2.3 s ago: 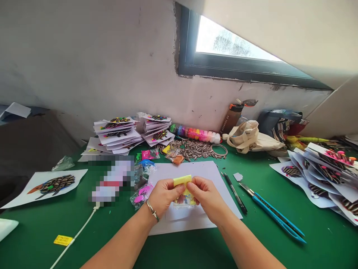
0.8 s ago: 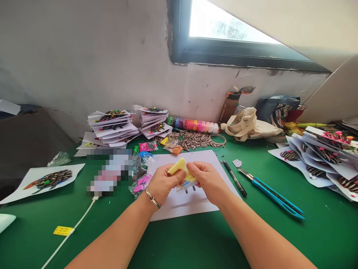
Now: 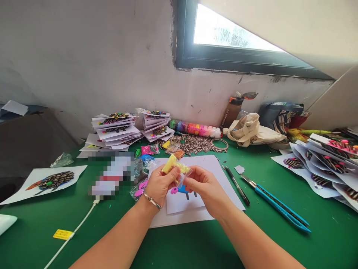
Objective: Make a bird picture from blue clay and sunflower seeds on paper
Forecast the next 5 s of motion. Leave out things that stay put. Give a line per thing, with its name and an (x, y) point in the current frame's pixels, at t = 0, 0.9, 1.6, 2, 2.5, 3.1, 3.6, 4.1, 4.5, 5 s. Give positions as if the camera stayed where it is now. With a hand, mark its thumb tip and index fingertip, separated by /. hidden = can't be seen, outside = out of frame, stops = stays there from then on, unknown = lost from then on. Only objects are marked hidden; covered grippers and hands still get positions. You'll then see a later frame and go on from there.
pale yellow clay in clear bag: (176, 169) (177, 178) (183, 177) (186, 179) (187, 180) (194, 181) (193, 180) (187, 182) (191, 183) (191, 186)
left hand: (182, 168)/(178, 170) (180, 170)/(177, 168) (185, 173)/(176, 157) (192, 182)/(193, 171) (189, 177)/(190, 172) (196, 190)/(200, 176) (195, 190)/(194, 173) (192, 190)/(194, 178) (192, 184)/(193, 179) (191, 181)/(191, 193)
right hand: (182, 179)/(183, 177) (189, 177)/(192, 188) (189, 175)/(187, 170) (190, 176)/(188, 167) (192, 180)/(185, 168) (196, 175)/(191, 168) (201, 175)/(195, 166) (194, 185)/(186, 171) (195, 182)/(188, 177) (194, 183)/(189, 184)

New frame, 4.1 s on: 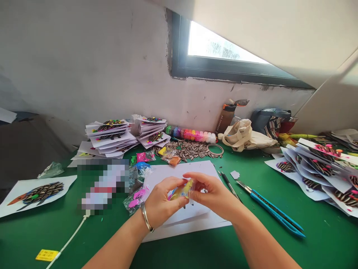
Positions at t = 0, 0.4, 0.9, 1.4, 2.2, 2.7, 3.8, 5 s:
pale yellow clay in clear bag: (183, 191) (188, 191) (188, 195) (187, 196) (182, 195) (183, 199) (165, 184) (166, 183)
left hand: (189, 199)/(191, 186) (189, 192)/(190, 187) (188, 189)/(188, 202) (188, 188)/(187, 200) (185, 181)/(185, 198) (191, 190)/(189, 199) (171, 168)/(171, 177) (172, 169)/(171, 178)
right hand: (191, 194)/(183, 179) (192, 190)/(185, 185) (191, 191)/(186, 193) (190, 190)/(185, 195) (190, 189)/(186, 195) (190, 194)/(191, 202) (194, 176)/(194, 183) (196, 180)/(192, 183)

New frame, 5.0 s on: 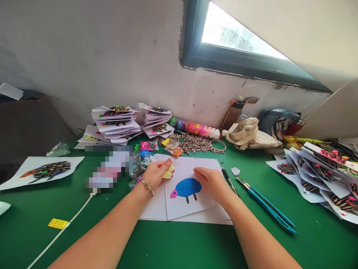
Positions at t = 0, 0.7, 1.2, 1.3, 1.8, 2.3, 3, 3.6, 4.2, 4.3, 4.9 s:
pale yellow clay in clear bag: (168, 172) (170, 174) (169, 172) (168, 172) (156, 160) (159, 162) (162, 161) (162, 163) hidden hidden hidden
left hand: (175, 159)/(173, 168) (176, 161)/(175, 169) (176, 160)/(173, 169) (175, 159)/(173, 168) (159, 151)/(160, 158) (163, 153)/(162, 161) (165, 154)/(164, 160) stops
right hand: (196, 172)/(192, 174) (196, 171)/(199, 179) (194, 173)/(197, 181) (196, 173)/(195, 174) (197, 172)/(195, 172) (199, 171)/(196, 174) (199, 170)/(199, 171) (198, 170)/(195, 173) (205, 175)/(200, 174) (207, 174)/(203, 173) (197, 173)/(194, 174)

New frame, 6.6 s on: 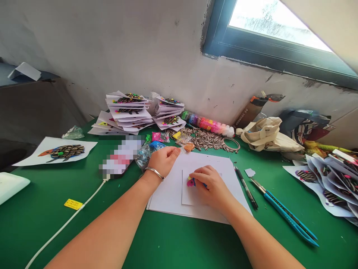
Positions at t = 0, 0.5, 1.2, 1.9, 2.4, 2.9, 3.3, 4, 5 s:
pale yellow clay in clear bag: hidden hidden hidden (175, 155) (173, 157) (173, 161) (181, 166) (173, 153) (174, 153)
left hand: (180, 148)/(179, 151) (180, 149)/(179, 151) (181, 149)/(180, 152) (179, 145)/(176, 155) (178, 143)/(176, 151) (180, 144)/(175, 154) (187, 147)/(182, 158) (176, 143)/(173, 147) (178, 146)/(175, 150)
right hand: (196, 179)/(187, 180) (195, 181)/(186, 182) (195, 180)/(186, 181) (232, 182)/(225, 179) (235, 180)/(229, 182) (223, 167)/(217, 170) (226, 165)/(222, 172) (224, 168)/(223, 177) (208, 188)/(188, 180)

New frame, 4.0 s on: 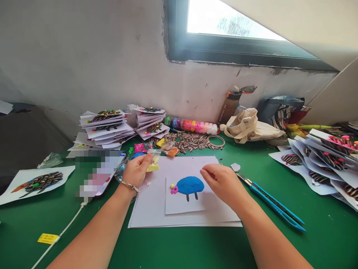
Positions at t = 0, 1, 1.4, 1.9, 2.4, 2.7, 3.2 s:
left hand: (153, 154)/(154, 157) (156, 157)/(157, 160) (156, 157)/(157, 160) (155, 156)/(155, 162) (153, 157)/(153, 160) (154, 158)/(154, 158) (152, 157)/(148, 151)
right hand: (204, 170)/(205, 180) (192, 194)/(172, 188) (199, 179)/(184, 174) (205, 172)/(198, 169) (203, 173)/(195, 171) (205, 171)/(196, 169) (202, 172)/(196, 171)

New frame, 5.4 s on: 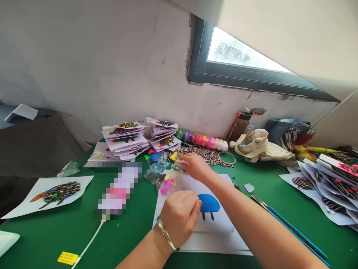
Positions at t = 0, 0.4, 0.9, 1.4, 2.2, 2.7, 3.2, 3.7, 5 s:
orange clay in clear bag: (190, 170) (190, 170) (190, 170) (190, 170) (190, 170) (190, 170) (182, 177) (179, 177) (185, 176)
bright yellow clay in clear bag: (173, 156) (173, 156) (173, 156) (167, 157) (180, 161) (163, 172) stops
left hand: (198, 201)/(204, 204) (186, 190)/(190, 186) (183, 190)/(187, 184) (187, 193)/(188, 184) (189, 193)/(190, 185) (186, 193)/(189, 184) (182, 190)/(186, 184) (180, 192)/(186, 183) (188, 194)/(195, 188)

